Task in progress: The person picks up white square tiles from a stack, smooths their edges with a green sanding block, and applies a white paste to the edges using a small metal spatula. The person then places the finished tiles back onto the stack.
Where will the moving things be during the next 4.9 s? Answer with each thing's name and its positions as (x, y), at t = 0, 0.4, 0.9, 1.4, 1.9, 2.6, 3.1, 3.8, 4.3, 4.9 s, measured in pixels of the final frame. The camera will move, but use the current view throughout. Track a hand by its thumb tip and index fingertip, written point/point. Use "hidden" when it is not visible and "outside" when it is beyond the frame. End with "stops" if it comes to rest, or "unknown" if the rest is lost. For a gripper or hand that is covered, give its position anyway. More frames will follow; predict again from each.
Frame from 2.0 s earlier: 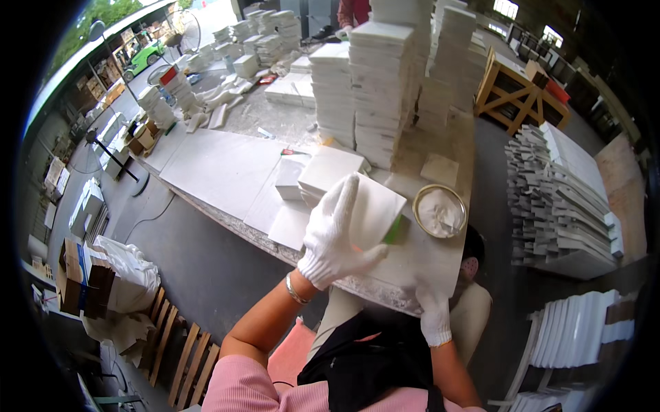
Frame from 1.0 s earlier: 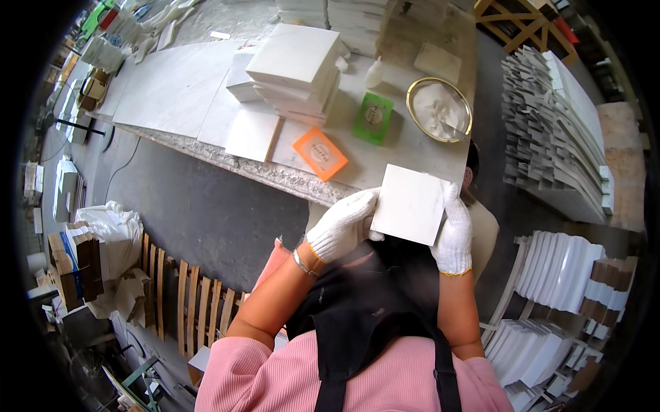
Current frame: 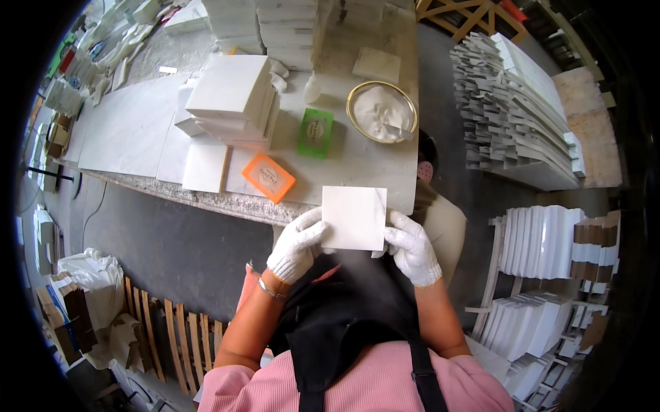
white square tile: (354, 217) (352, 217) (344, 217) (301, 214) (203, 170) stops
white square tile: (228, 84) (228, 84) (228, 84) (228, 84) (228, 84) (228, 84) (233, 85) (333, 198) (333, 219) (329, 209)
left hand: (325, 224)/(338, 210) (307, 212)/(329, 212) (307, 214)/(324, 213) (268, 218)/(282, 212) (189, 187)/(194, 183) (192, 165)/(180, 165) (265, 104)/(197, 73) (330, 238)/(288, 183) (300, 210)/(314, 204) (294, 209)/(309, 199)
right hand: (387, 231)/(372, 213) (385, 223)/(371, 211) (374, 223)/(359, 207) (363, 232)/(352, 207) (367, 223)/(359, 205) (369, 218)/(360, 205) (371, 220)/(361, 204) (363, 196)/(354, 174) (366, 195)/(350, 189) (348, 253)/(366, 199)

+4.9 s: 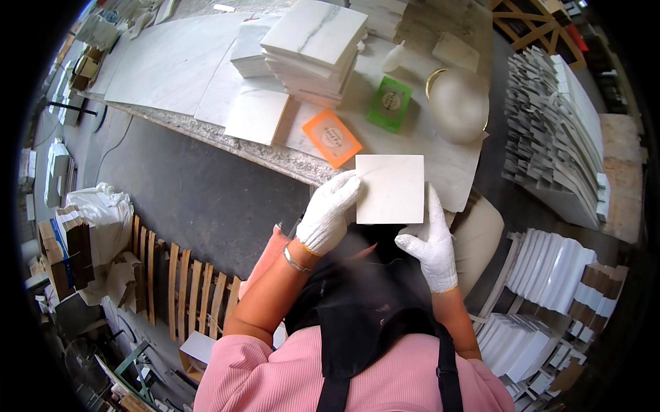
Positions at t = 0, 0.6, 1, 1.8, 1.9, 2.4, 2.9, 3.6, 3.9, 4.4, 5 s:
white square tile: (390, 188) (394, 186) (403, 198) (404, 228) (403, 228) (397, 214) (397, 209) (353, 207) (353, 205) (353, 192) (368, 201)
green sanding block: (389, 104) (389, 104) (389, 104) (389, 104) (389, 104) (389, 104) (389, 104) (388, 99) (419, 188) (397, 241) (419, 205)
left hand: (355, 180)/(368, 172) (365, 187)/(373, 177) (376, 207)/(381, 193) (397, 224)/(403, 208) (397, 225)/(402, 207) (388, 210)/(393, 196) (387, 205)/(392, 190) (336, 196)/(344, 180) (335, 196)/(343, 181) (345, 185)/(354, 169) (359, 186)/(371, 169)
right hand: (397, 238)/(424, 186) (444, 204)/(455, 178) (423, 216)/(430, 186) (432, 228)/(432, 190) (430, 224)/(432, 189) (424, 248)/(424, 207) (424, 232)/(437, 195) (376, 116)/(390, 88) (424, 220)/(427, 163) (396, 260)/(388, 240) (402, 224)/(409, 201)

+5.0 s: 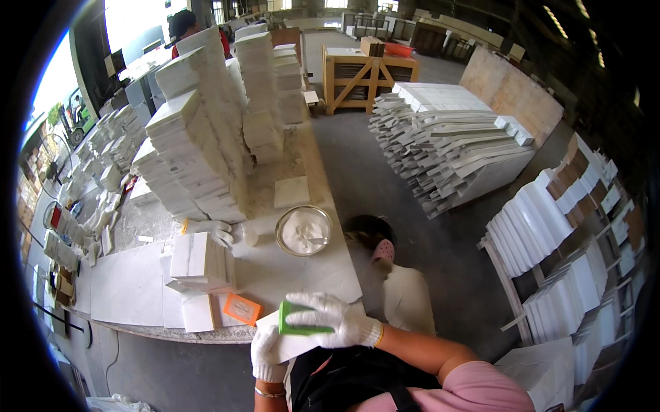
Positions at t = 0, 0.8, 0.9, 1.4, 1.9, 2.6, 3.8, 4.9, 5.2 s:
white square tile: (287, 334) (262, 331) (280, 337) (279, 340) (269, 339) (266, 342) (276, 327) (237, 336) (164, 338)
green sanding block: (304, 318) (295, 347) (294, 315) (290, 317) (288, 330) (282, 329) (266, 292) stops
left hand: (273, 328)/(279, 313) (254, 331)/(260, 315) (269, 330)/(274, 317) (266, 335)/(271, 321) (259, 335)/(266, 321) (258, 335)/(263, 322) (254, 323)/(271, 308) (241, 339)/(240, 317) (166, 339)/(169, 320)
right hand: (311, 334)/(290, 320) (308, 357)/(281, 353) (303, 331)/(282, 315) (304, 333)/(277, 318) (299, 344)/(274, 331) (299, 342)/(272, 331) (319, 343)/(316, 300) (329, 303)/(322, 293) (338, 299)/(332, 293)

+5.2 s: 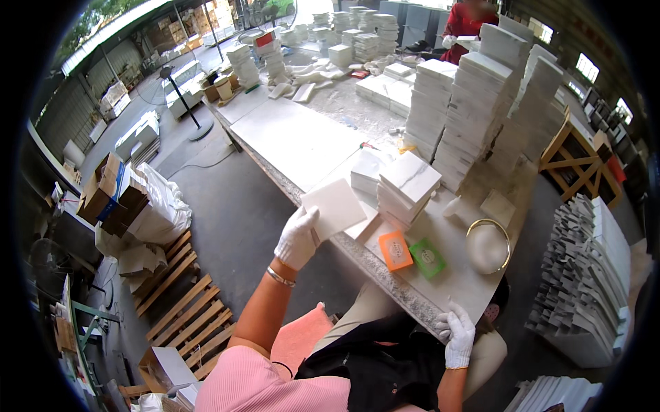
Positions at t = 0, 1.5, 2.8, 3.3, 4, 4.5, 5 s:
white square tile: (334, 209) (363, 207) (377, 218) stops
white square tile with gray vein: (410, 176) (410, 176) (410, 176) (451, 299) (444, 318) (441, 323) (440, 326)
left hand: (316, 207)/(328, 196) (369, 226)/(353, 186) (409, 188)/(386, 136) (418, 324)/(433, 262) (425, 310)/(430, 307) (425, 317)/(429, 313) (427, 324)/(430, 316)
right hand: (452, 313)/(451, 304) (449, 318)/(449, 307) (441, 314)/(440, 302) (461, 302)/(446, 288) (451, 325)/(445, 315) (475, 312)/(459, 309) (447, 310)/(455, 296)

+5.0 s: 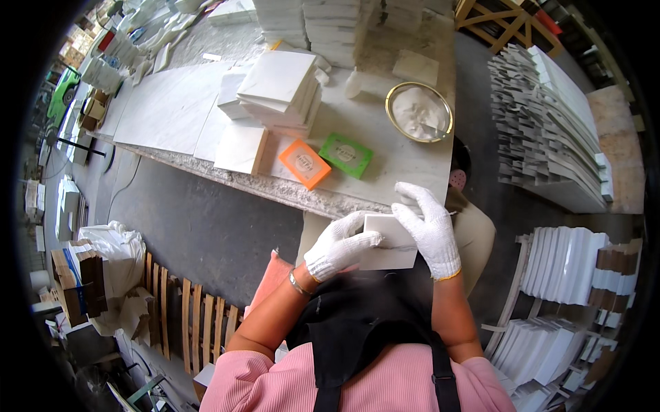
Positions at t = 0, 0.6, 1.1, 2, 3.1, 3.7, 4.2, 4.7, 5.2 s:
white square tile with gray vein: (389, 242) (390, 239) (397, 236) (409, 216) (385, 206) (386, 206) (380, 223) (339, 214) (316, 213)
left hand: (380, 235)/(382, 221) (373, 229)/(380, 221) (359, 207)/(373, 209) (367, 225)/(383, 220) (370, 209)/(377, 198) (368, 218)/(377, 206) (369, 226)/(375, 214) (335, 219)/(341, 205) (316, 219)/(323, 203)
right hand: (397, 208)/(401, 186) (414, 232)/(403, 220) (413, 236)/(404, 223) (433, 219)/(425, 200) (395, 230)/(391, 216) (408, 218)/(401, 207) (410, 221)/(397, 209) (403, 210)/(403, 190) (357, 172)/(359, 137)

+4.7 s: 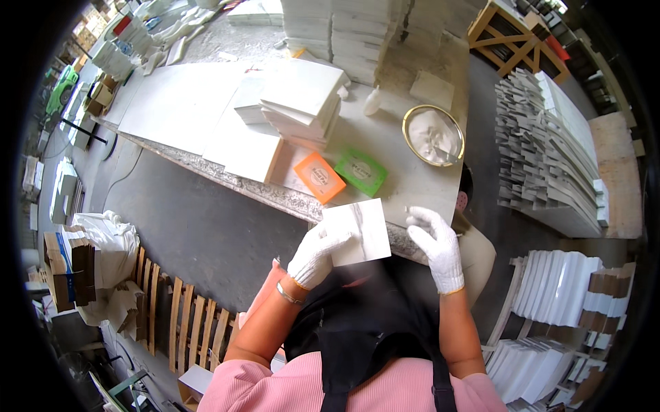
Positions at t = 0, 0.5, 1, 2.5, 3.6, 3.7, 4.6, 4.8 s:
white square tile with gray vein: (357, 232) (341, 230) (363, 243) (388, 271) (391, 271) (393, 272) (375, 258) (387, 264)
green sanding block: (360, 171) (370, 172) (390, 259) (438, 253) (438, 250) (439, 248) (410, 287) (428, 251)
left hand: (347, 234)/(352, 221) (328, 233)/(334, 217) (355, 242)/(363, 225) (376, 263)/(383, 250) (378, 260)/(384, 249) (380, 260)/(386, 250) (368, 252)/(374, 240) (376, 255)/(381, 245)
right hand: (412, 230)/(412, 210) (369, 189)/(374, 155) (390, 273)/(395, 244) (417, 275)/(440, 246) (418, 276)/(438, 249) (421, 270)/(443, 242) (403, 297)/(415, 272) (415, 272)/(429, 243)

